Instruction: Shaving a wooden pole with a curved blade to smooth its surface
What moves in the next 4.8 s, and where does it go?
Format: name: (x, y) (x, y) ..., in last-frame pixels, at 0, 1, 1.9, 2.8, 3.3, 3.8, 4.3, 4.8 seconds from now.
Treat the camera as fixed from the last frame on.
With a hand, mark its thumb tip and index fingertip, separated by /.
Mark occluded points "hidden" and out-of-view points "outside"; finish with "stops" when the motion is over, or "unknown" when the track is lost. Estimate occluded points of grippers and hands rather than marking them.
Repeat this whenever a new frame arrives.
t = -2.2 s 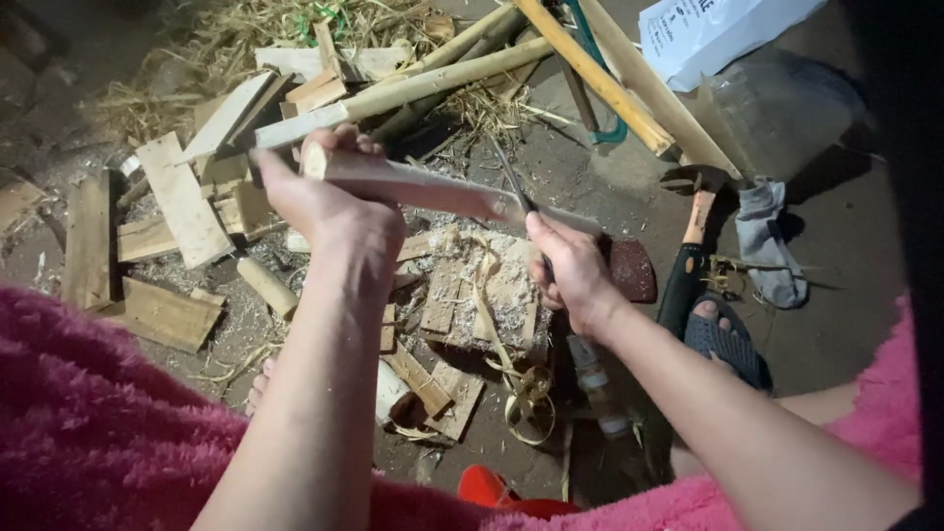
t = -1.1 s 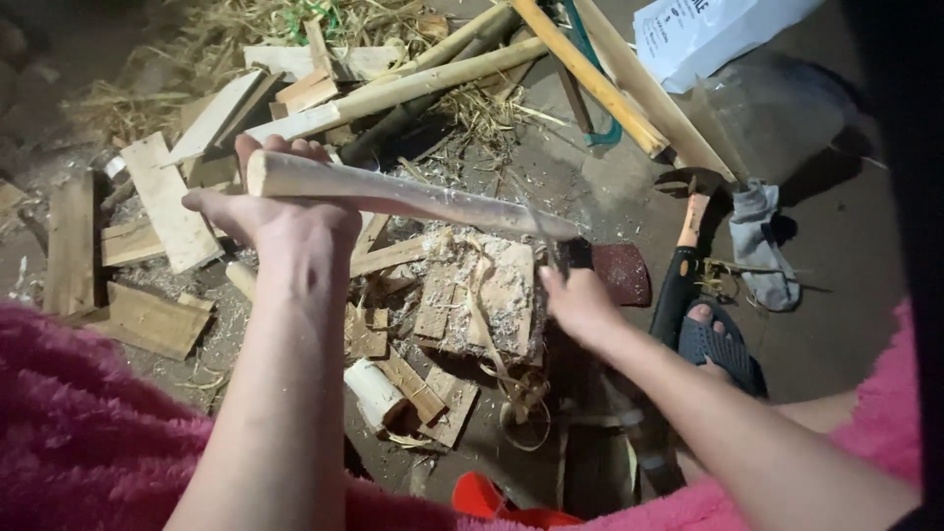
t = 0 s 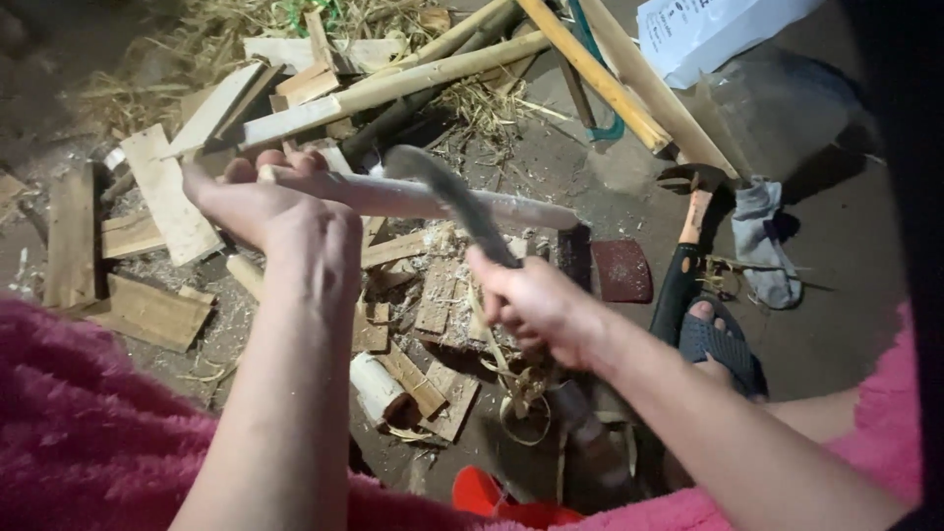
curved sickle blade with long handle: (510, 265) (522, 269) (512, 263) (523, 265) (569, 249) (600, 261) (598, 262) (574, 265)
left hand: (179, 154)/(231, 169) (217, 181)/(257, 194) (210, 231)/(268, 231) (263, 243)/(283, 217) (307, 227)/(302, 219) (269, 230)/(279, 224) (268, 214)/(271, 200) (238, 181)/(248, 184)
right hand: (466, 251)/(484, 322) (504, 227)/(480, 265) (490, 235)/(479, 289) (504, 235)/(489, 286) (553, 223)/(536, 262) (549, 242)/(533, 275) (581, 245)/(567, 272) (558, 254)/(545, 287)

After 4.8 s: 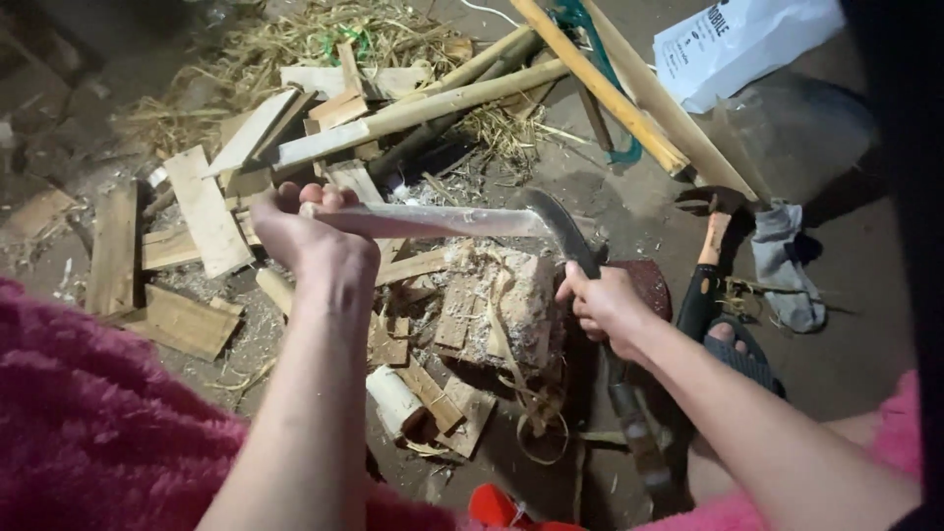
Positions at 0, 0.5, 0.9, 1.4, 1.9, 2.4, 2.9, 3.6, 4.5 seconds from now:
pale peeled wooden pole: (445, 221) (454, 215) (447, 219) (455, 225) (446, 218) (449, 212) (447, 204) (448, 200) (449, 208)
curved sickle blade with long handle: (590, 276) (585, 271) (584, 271) (560, 272) (536, 276) (535, 271) (542, 261) (527, 271) (521, 274)
left hand: (268, 194)/(277, 198) (268, 192)/(287, 187) (256, 208)/(280, 198) (251, 209)/(260, 189) (283, 184)/(297, 175) (262, 181)/(279, 175) (260, 160)/(277, 157) (264, 149)/(283, 145) (276, 168)/(294, 164)
right hand: (574, 265)/(561, 298) (567, 257)/(564, 291) (560, 259)/(565, 294) (480, 259)/(493, 299) (511, 257)/(521, 294) (498, 251)/(510, 296) (513, 239)/(521, 293) (505, 267)/(520, 317) (498, 272)/(507, 311)

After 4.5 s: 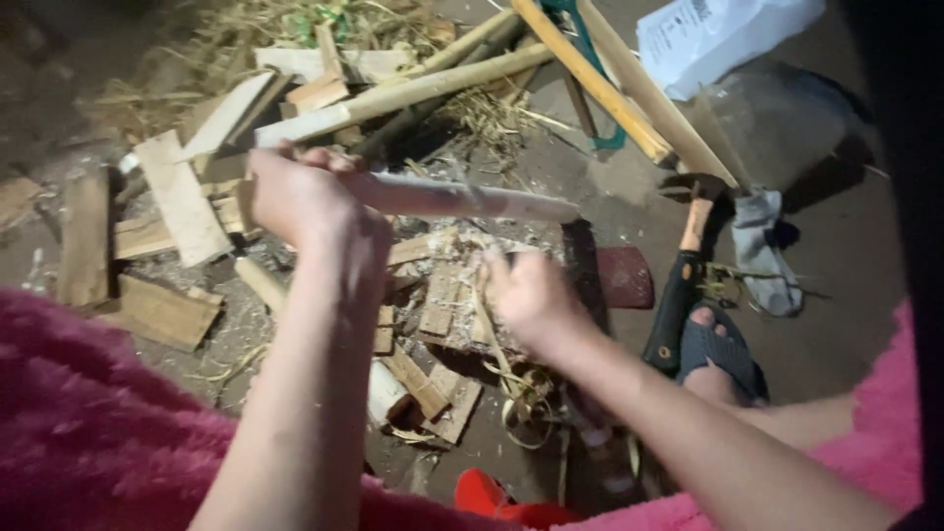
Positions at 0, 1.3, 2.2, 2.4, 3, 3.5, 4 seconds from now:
curved sickle blade with long handle: (506, 264) (481, 260) (504, 257) (497, 258) (507, 256) (523, 261) (572, 246)
left hand: (256, 154)/(275, 151) (239, 138)/(274, 135) (255, 163)/(282, 148) (243, 159)/(270, 140) (243, 148)/(280, 146) (249, 113)/(265, 114) (242, 154)/(262, 156)
right hand: (483, 263)/(492, 301) (464, 262)/(470, 298) (499, 289)/(490, 300) (483, 269)/(485, 294) (495, 265)/(497, 288) (506, 258)/(521, 300) (548, 235)/(548, 284)

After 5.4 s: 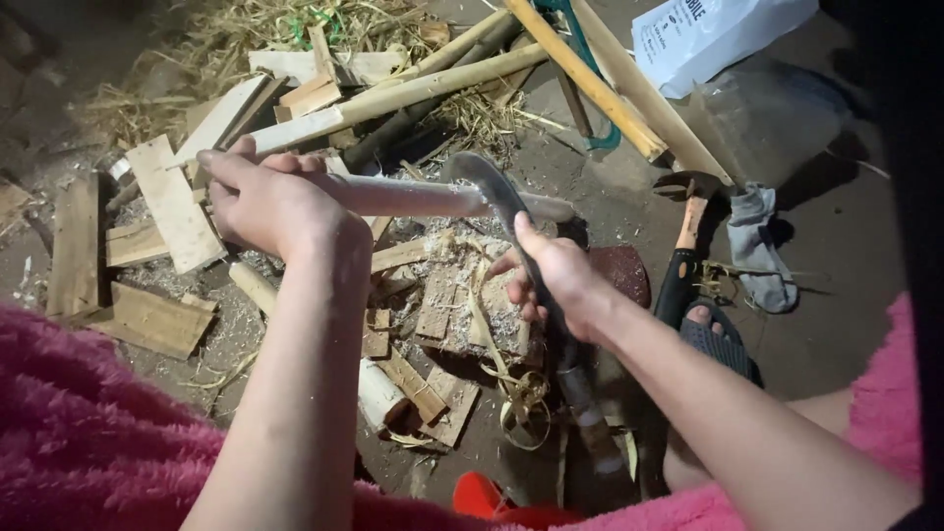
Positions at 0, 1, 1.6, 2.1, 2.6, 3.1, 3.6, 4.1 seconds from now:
curved sickle blade with long handle: (527, 251) (495, 247) (462, 254) (458, 256) (475, 252) (522, 252) (492, 265) (471, 264)
left hand: (203, 148)/(240, 140) (215, 141)/(253, 133) (238, 133)/(267, 135) (240, 161)/(257, 173) (240, 157)/(257, 168) (243, 149)/(262, 156) (271, 130)/(288, 163) (274, 131)/(296, 161)
right hand: (519, 211)/(494, 269) (492, 213)/(495, 278) (433, 238)/(454, 311) (434, 244)/(456, 312) (467, 247)/(476, 303) (509, 252)/(518, 294) (456, 253)/(468, 304) (443, 252)/(447, 295)

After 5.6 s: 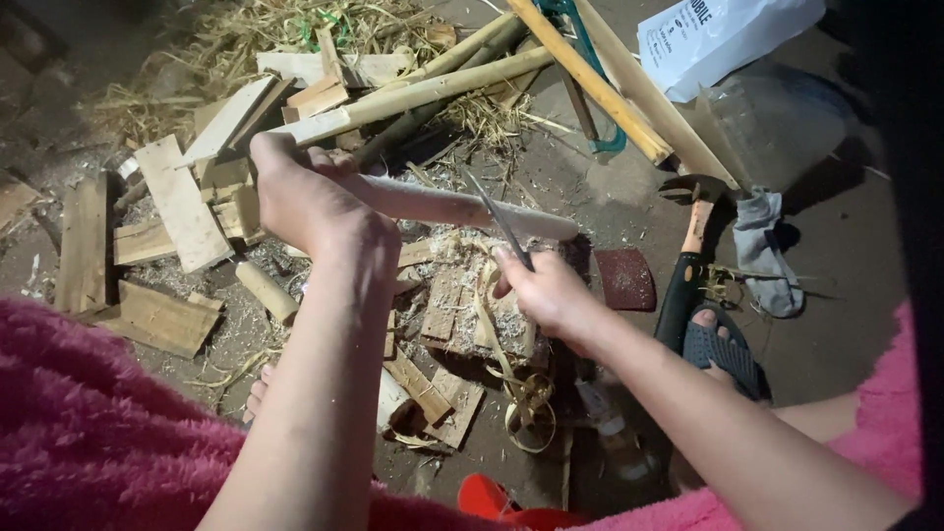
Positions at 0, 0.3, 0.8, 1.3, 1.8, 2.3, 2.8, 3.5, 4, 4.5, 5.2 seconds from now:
curved sickle blade with long handle: (525, 263) (522, 263) (527, 259) (492, 252) (523, 255) (523, 260) (522, 260) (521, 260) (552, 259) (526, 250) (504, 258)
left hand: (291, 131)/(279, 162) (284, 144)/(275, 168) (303, 124)/(307, 158) (284, 149)/(289, 170) (287, 148)/(286, 176) (287, 159)/(286, 178) (294, 157)/(298, 179) (289, 156)/(302, 177) (264, 141)/(287, 147) (269, 170)/(281, 160) (277, 187)/(272, 198)
right hand: (505, 258)/(500, 297) (499, 259)/(496, 300) (512, 271)/(521, 290) (465, 234)/(472, 292) (492, 236)/(508, 295) (493, 241)/(507, 304) (488, 249)/(492, 311) (494, 255)/(521, 264) (532, 250)/(515, 271) (502, 234)/(492, 288) (467, 237)/(485, 296)

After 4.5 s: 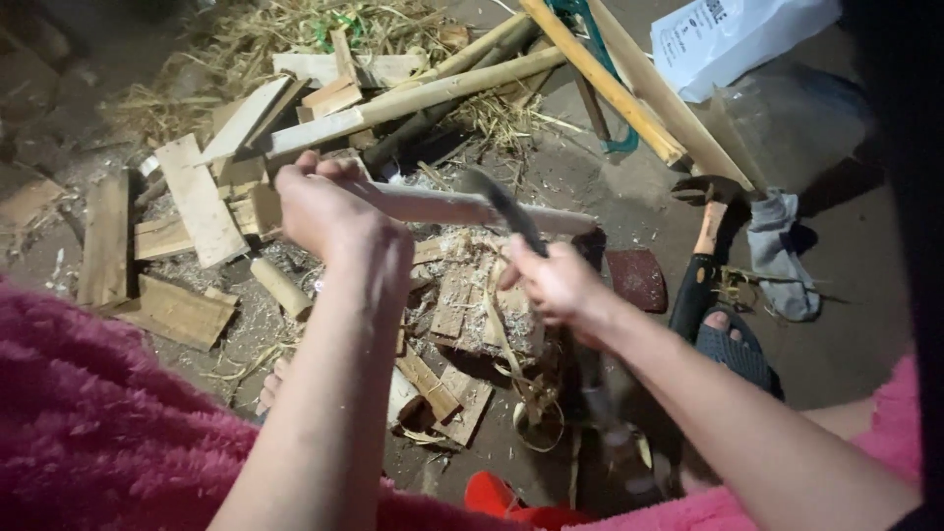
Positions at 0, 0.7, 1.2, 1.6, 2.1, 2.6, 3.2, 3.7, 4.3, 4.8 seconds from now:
curved sickle blade with long handle: (538, 252) (516, 260) (512, 257) (506, 258) (525, 259) (560, 261) (549, 271) (555, 270) (550, 270) (531, 266)
left hand: (287, 168)/(299, 159) (295, 185)/(289, 196) (298, 160)/(301, 172) (299, 161)/(298, 166) (307, 168)/(309, 171) (313, 160)/(311, 163) (302, 172)/(301, 166) (302, 157)/(289, 170) (306, 165)/(306, 178) (292, 179)/(302, 171)
right hand: (515, 235)/(504, 289) (480, 237)/(497, 297) (470, 232)/(498, 294) (464, 233)/(490, 293) (494, 250)/(505, 309) (539, 264)/(552, 300) (527, 288)/(537, 297) (534, 282)/(548, 308) (537, 275)/(545, 304) (514, 274)/(524, 303)

